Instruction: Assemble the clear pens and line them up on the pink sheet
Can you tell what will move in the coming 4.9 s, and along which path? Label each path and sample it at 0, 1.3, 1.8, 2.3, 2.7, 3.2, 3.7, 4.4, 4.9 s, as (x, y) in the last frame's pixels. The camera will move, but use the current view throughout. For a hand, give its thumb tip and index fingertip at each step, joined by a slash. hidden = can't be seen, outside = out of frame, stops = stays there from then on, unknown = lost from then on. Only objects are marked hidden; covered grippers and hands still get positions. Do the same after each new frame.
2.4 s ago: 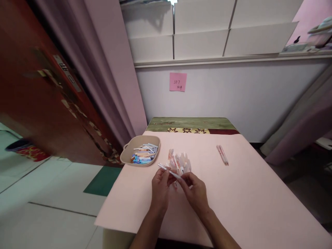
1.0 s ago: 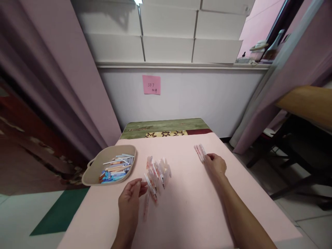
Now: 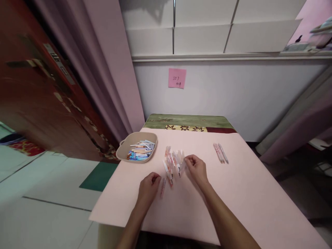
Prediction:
clear pen with pink printed barrel: hidden hidden hidden hidden hidden (167, 161) (157, 166) (150, 169) (147, 168)
left hand: (160, 178)/(161, 181) (170, 164)/(169, 164) (172, 161)/(172, 164) (167, 170)/(165, 164) (173, 180)/(169, 167) (172, 171)/(168, 157) (160, 169)/(157, 161) (152, 171)/(152, 169) (151, 170)/(152, 169)
right hand: (187, 159)/(186, 161) (192, 157)/(190, 159) (186, 160)/(185, 162) (191, 156)/(191, 161) (192, 157)/(190, 159) (193, 158)/(192, 161) (195, 158)/(194, 159) (172, 179)/(174, 181) (172, 178)/(174, 180)

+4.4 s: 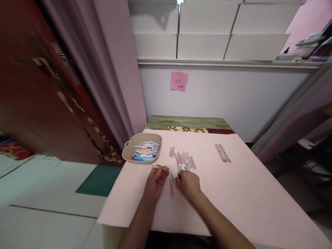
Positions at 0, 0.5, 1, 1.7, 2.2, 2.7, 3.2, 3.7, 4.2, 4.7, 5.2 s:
clear pen with pink printed barrel: (159, 168) (156, 167) (156, 166) (157, 167) (161, 168) (159, 167) (159, 167) (161, 167) (160, 170) (163, 169) (166, 170)
white pen refill: (174, 170) (173, 169) (173, 170) (171, 175) (169, 172) (165, 170) (166, 170) (171, 171) (169, 169) (175, 171) (177, 173)
clear pen front barrel: hidden hidden hidden hidden hidden hidden (192, 164) (193, 170) (198, 169) (191, 173) (190, 175)
left hand: (161, 169)/(161, 168) (160, 169)/(160, 168) (162, 168)/(161, 167) (162, 169)/(160, 167) (164, 170)/(163, 169) (159, 168)/(160, 167) (161, 169)/(161, 167) (165, 167)/(165, 169) (163, 169)/(163, 169) (168, 168)/(168, 170) (171, 168)/(171, 171)
right hand: (179, 177)/(181, 179) (180, 177)/(181, 179) (184, 178)/(183, 182) (183, 182)/(183, 185) (174, 175)/(175, 173) (194, 170)/(194, 169) (196, 172)/(195, 168) (197, 175)/(194, 173) (204, 172)/(204, 172) (197, 175)/(195, 172) (194, 177)/(193, 174)

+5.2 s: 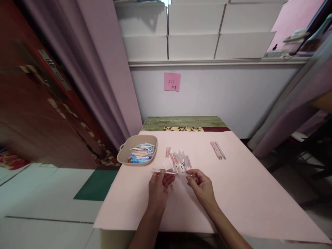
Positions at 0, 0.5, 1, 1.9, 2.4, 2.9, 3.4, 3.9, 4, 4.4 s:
clear pen with pink printed barrel: (160, 171) (167, 172) (168, 172) (168, 172) (169, 172) (173, 171) (189, 167) (212, 145) (212, 145) (212, 149)
clear pen front barrel: (185, 175) (180, 175) (181, 176) (180, 178) (181, 178) (182, 178) (192, 172) hidden hidden hidden
left hand: (165, 169)/(165, 172) (171, 170)/(170, 173) (173, 171)/(173, 173) (174, 171)/(173, 174) (174, 171)/(174, 174) (179, 170)/(178, 173) (192, 163)/(189, 163) (172, 167)/(168, 169) (168, 169)/(164, 172) (168, 183)/(161, 181)
right hand: (188, 177)/(187, 174) (185, 179)/(185, 175) (187, 178)/(187, 177) (185, 180)/(185, 182) (183, 182)/(184, 182) (185, 179)/(186, 187) (195, 176)/(194, 176) (216, 151)/(216, 153) (216, 151)/(216, 153) (203, 157)/(205, 161)

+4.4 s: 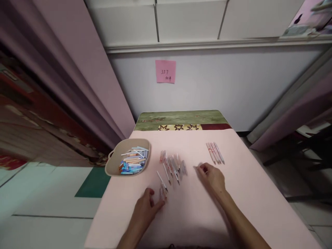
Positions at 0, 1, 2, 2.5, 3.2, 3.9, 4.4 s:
clear pen with pink printed barrel: hidden hidden (166, 185) (161, 171) (156, 174) (161, 178) (155, 181)
white pen refill: (162, 181) hidden (190, 169) (184, 173) (169, 187) (169, 191) (160, 185)
left hand: (161, 199)/(155, 196) (159, 198)/(159, 200) (168, 191)/(164, 192) (165, 175)/(164, 178) (161, 175)/(161, 175) (169, 182)/(166, 182) (156, 180)/(157, 180)
right hand: (200, 167)/(202, 170) (168, 173)/(166, 171) (190, 174)/(190, 176) (187, 181)/(188, 178) (181, 193)/(182, 196) (175, 191)/(175, 189) (189, 176)/(187, 177)

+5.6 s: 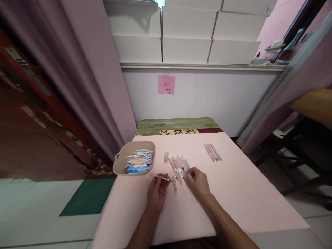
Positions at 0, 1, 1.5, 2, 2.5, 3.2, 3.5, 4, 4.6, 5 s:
clear pen front barrel: (187, 170) (180, 187) (189, 175) hidden hidden (189, 175) stops
clear pen front barrel: hidden hidden hidden (182, 161) (182, 161) (182, 188) (182, 188) (182, 187) (174, 182) (173, 183)
right hand: (188, 173)/(188, 177) (187, 191)/(183, 189) (193, 178)/(192, 175) (184, 161)/(183, 161) (185, 165)/(183, 161) (187, 195)/(188, 192) (187, 193)/(186, 192) (187, 193)/(186, 191) (175, 185)/(176, 184) (175, 185)/(176, 186)

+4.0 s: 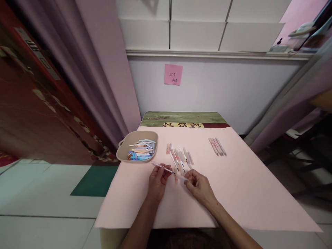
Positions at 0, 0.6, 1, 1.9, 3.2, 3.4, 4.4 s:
clear pen with pink printed barrel: (159, 165) (161, 167) (162, 167) (163, 168) (186, 166) (188, 166) (214, 145)
clear pen front barrel: (182, 177) (174, 171) (174, 172) (174, 175) (189, 172) (191, 173) hidden
left hand: (164, 168)/(164, 166) (164, 168)/(164, 167) (164, 168)/(164, 167) (165, 169)/(165, 167) (186, 165)/(187, 166) (191, 166)/(188, 166) (168, 168)/(167, 167)
right hand: (188, 183)/(186, 182) (175, 174)/(177, 173) (175, 174)/(176, 175) (174, 175)/(175, 178) (191, 173)/(189, 179) (192, 177)/(192, 178) (206, 152)/(206, 154)

